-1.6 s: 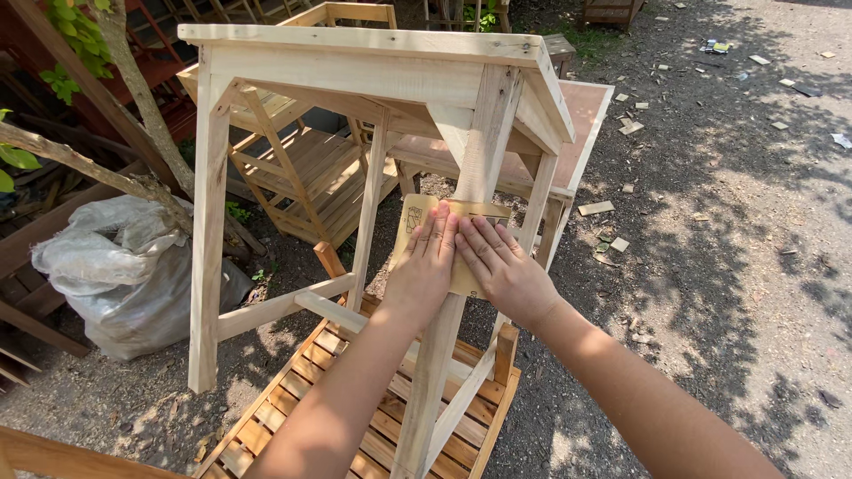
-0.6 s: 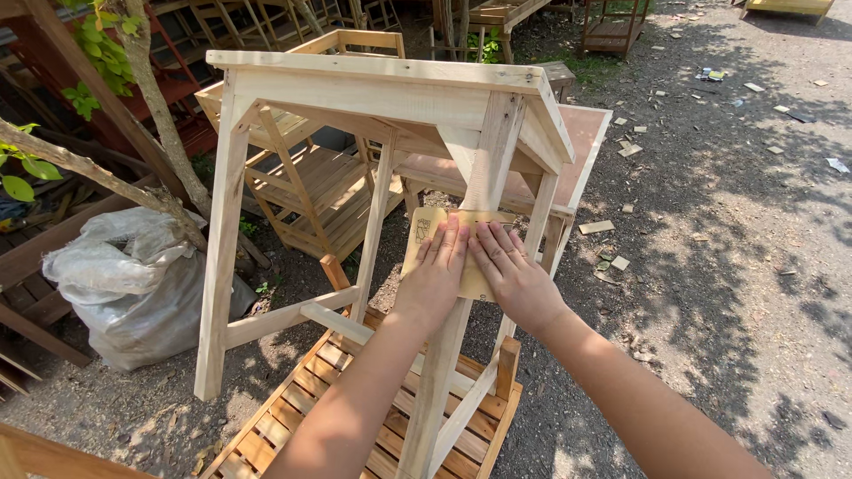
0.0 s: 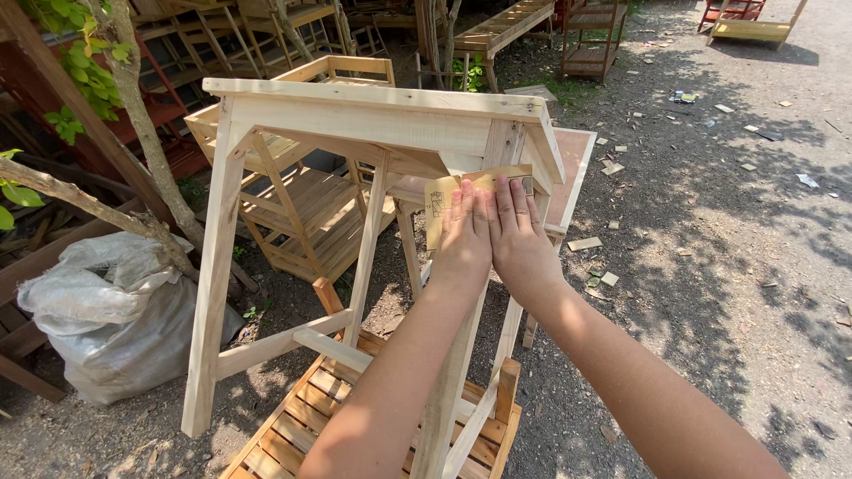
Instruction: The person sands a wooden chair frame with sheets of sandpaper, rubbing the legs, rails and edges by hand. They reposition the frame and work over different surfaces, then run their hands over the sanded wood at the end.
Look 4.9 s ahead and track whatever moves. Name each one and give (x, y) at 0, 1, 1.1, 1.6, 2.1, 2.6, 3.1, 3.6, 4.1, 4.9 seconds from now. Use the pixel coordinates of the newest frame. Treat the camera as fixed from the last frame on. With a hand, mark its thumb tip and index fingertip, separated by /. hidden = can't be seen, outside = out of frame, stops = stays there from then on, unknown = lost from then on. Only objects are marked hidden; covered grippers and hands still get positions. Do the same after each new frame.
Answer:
sandpaper sheet: (477, 206) (475, 215) (466, 250) (477, 200) (487, 177) (461, 242) (455, 270) (467, 225) (466, 201) (444, 296)
left hand: (477, 241)/(475, 194) (474, 241)/(481, 193) (468, 276)/(474, 230) (477, 220)/(486, 175) (483, 205)/(494, 156) (460, 265)/(469, 223) (450, 293)/(460, 250) (465, 246)/(475, 205) (464, 224)/(472, 180) (442, 323)/(445, 279)
right hand: (503, 241)/(486, 194) (493, 252)/(490, 203) (486, 279)/(480, 232) (499, 228)/(497, 182) (503, 213)/(505, 162) (478, 274)/(479, 226) (477, 301)/(473, 255) (485, 262)/(486, 215) (487, 236)/(484, 188) (465, 330)/(456, 285)

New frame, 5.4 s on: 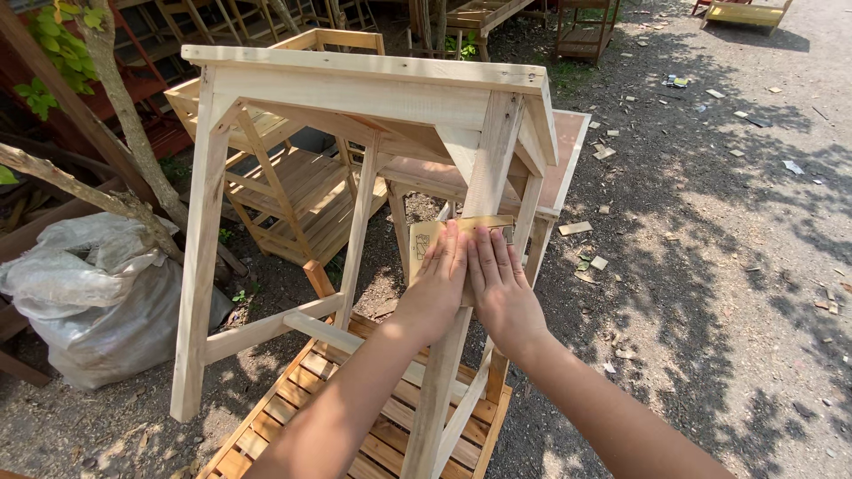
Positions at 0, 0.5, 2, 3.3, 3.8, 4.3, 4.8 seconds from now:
sandpaper sheet: (459, 255) (465, 163) (428, 160) (433, 133) (465, 160) (449, 188) (451, 214)
left hand: (455, 280)/(463, 227) (502, 222)/(450, 169) (439, 165)/(466, 166) (451, 141)/(453, 130) (484, 174)/(462, 136) (467, 203)/(450, 182) (465, 227)/(447, 200)
right hand: (484, 282)/(474, 235) (494, 203)/(464, 167) (490, 170)/(513, 153) (484, 173)/(507, 154) (507, 176)/(496, 157) (492, 190)/(495, 163) (486, 209)/(491, 185)

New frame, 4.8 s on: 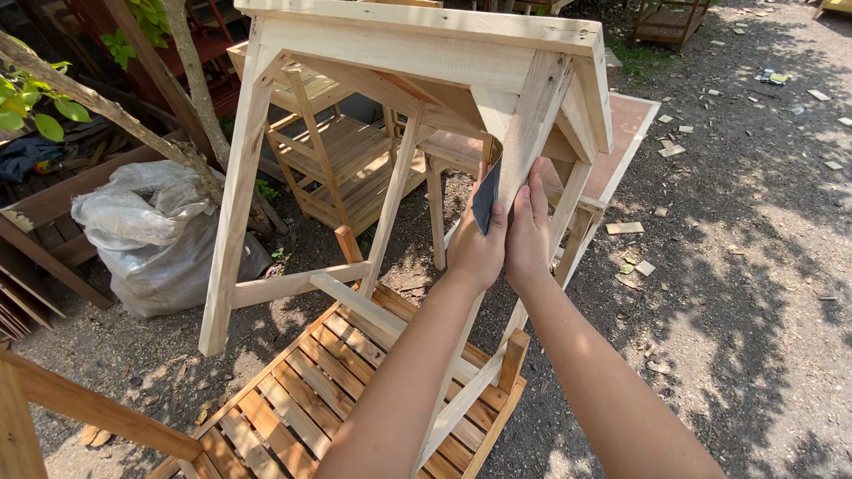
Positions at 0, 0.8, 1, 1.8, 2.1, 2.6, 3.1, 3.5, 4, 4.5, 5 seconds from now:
sandpaper sheet: (486, 190) (506, 248) (493, 283) (508, 174) (461, 259) (452, 228) (448, 226) (424, 211) (416, 178) (432, 134) (410, 144)
left hand: (498, 205)/(484, 175) (500, 276)/(502, 228) (492, 299)/(491, 251) (522, 216)/(497, 157) (469, 296)/(446, 243) (462, 248)/(436, 207) (473, 216)/(451, 199) (446, 207)/(442, 215) (436, 184)/(431, 199) (447, 165)/(446, 172) (426, 132)/(436, 136)
right hand: (526, 190)/(535, 164) (512, 244)/(518, 219) (516, 244)/(521, 216) (530, 237)/(511, 219) (538, 208)/(524, 197) (506, 183)/(508, 174) (514, 150)/(491, 148) (486, 124)/(492, 122) (463, 131)/(476, 122) (464, 132)/(479, 119) (463, 133)/(481, 118)

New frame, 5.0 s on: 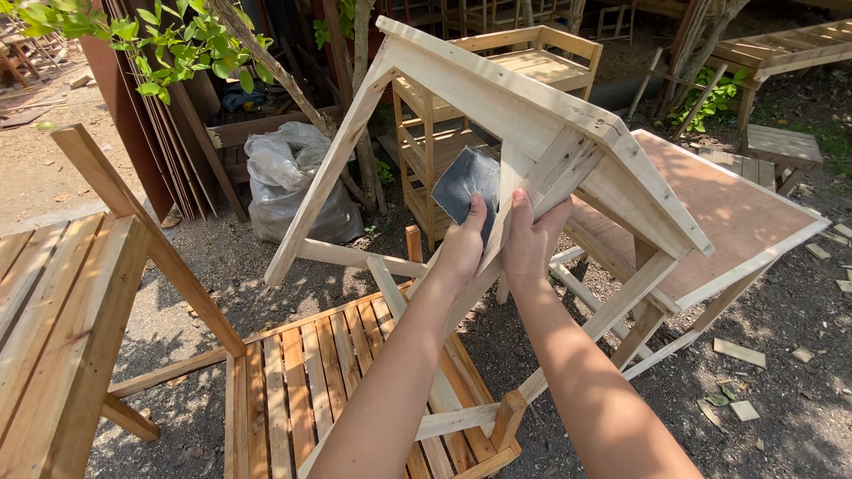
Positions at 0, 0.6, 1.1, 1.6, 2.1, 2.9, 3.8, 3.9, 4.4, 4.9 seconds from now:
sandpaper sheet: (467, 186) (476, 178) (468, 235) (434, 262) (420, 275) (490, 215) (511, 231) (532, 203) (533, 196) (526, 201)
left hand: (481, 180)/(501, 185) (485, 196)/(493, 201) (476, 247)/(472, 240) (455, 260)/(452, 249) (430, 278)/(433, 269) (496, 238)/(483, 203) (515, 262)/(526, 199) (532, 239)/(540, 176) (539, 229)/(552, 167) (532, 239)/(538, 174)
right hand: (520, 193)/(554, 183) (527, 187)/(553, 180) (527, 186)/(551, 180) (526, 185)/(553, 175) (526, 184)/(554, 171) (520, 181)/(551, 170) (559, 195)/(536, 190) (569, 192)/(550, 183) (578, 194)/(546, 181) (589, 196)/(556, 189)

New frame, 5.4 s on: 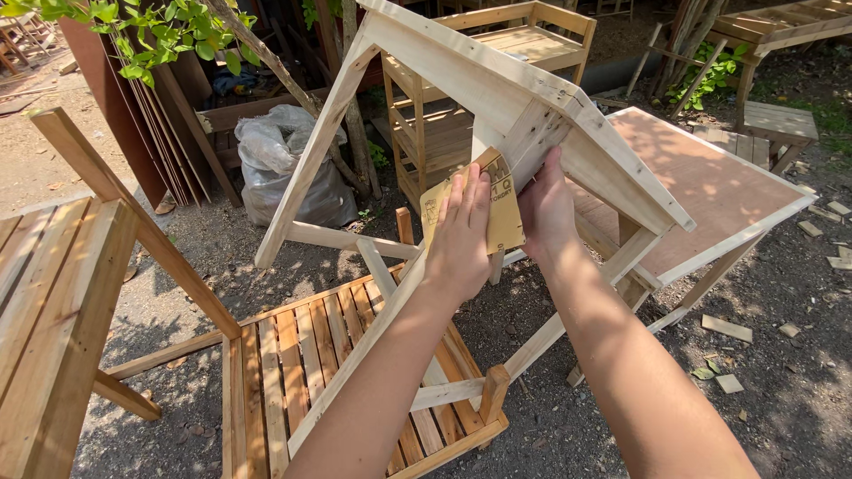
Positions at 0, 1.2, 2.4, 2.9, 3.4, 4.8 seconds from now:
sandpaper sheet: (475, 204) (429, 251) (430, 239) (476, 182) (486, 163) (464, 180)
left hand: (484, 232)/(482, 168) (457, 279)/(450, 220) (460, 275)/(472, 219) (504, 218)/(521, 167) (513, 201)/(534, 143) (506, 209)/(501, 164)

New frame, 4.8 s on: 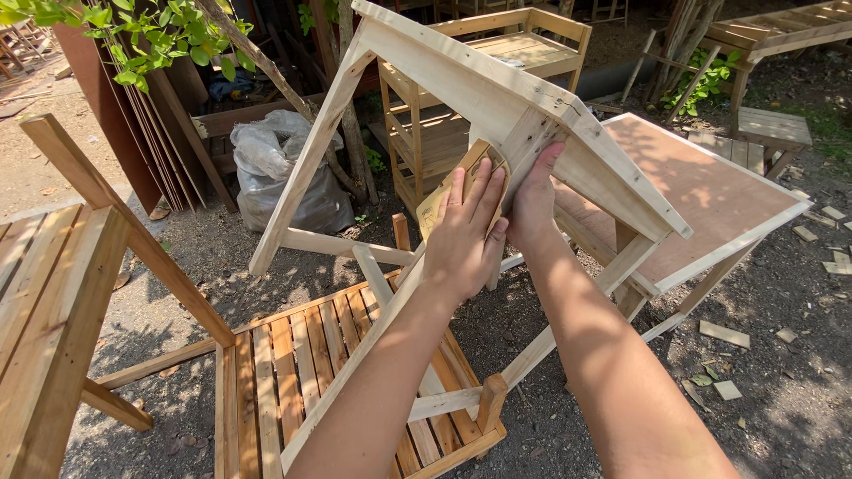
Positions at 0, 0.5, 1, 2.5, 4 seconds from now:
sandpaper sheet: (462, 190) (478, 160) (472, 156) (433, 224) (430, 253)
left hand: (505, 220)/(499, 174) (527, 179)/(515, 131) (523, 160)/(506, 116) (463, 226)/(455, 192) (454, 283)/(443, 232)
right hand: (563, 148)/(508, 141) (564, 151)/(515, 133) (560, 151)/(511, 131) (562, 147)/(517, 133) (524, 204)/(499, 189)

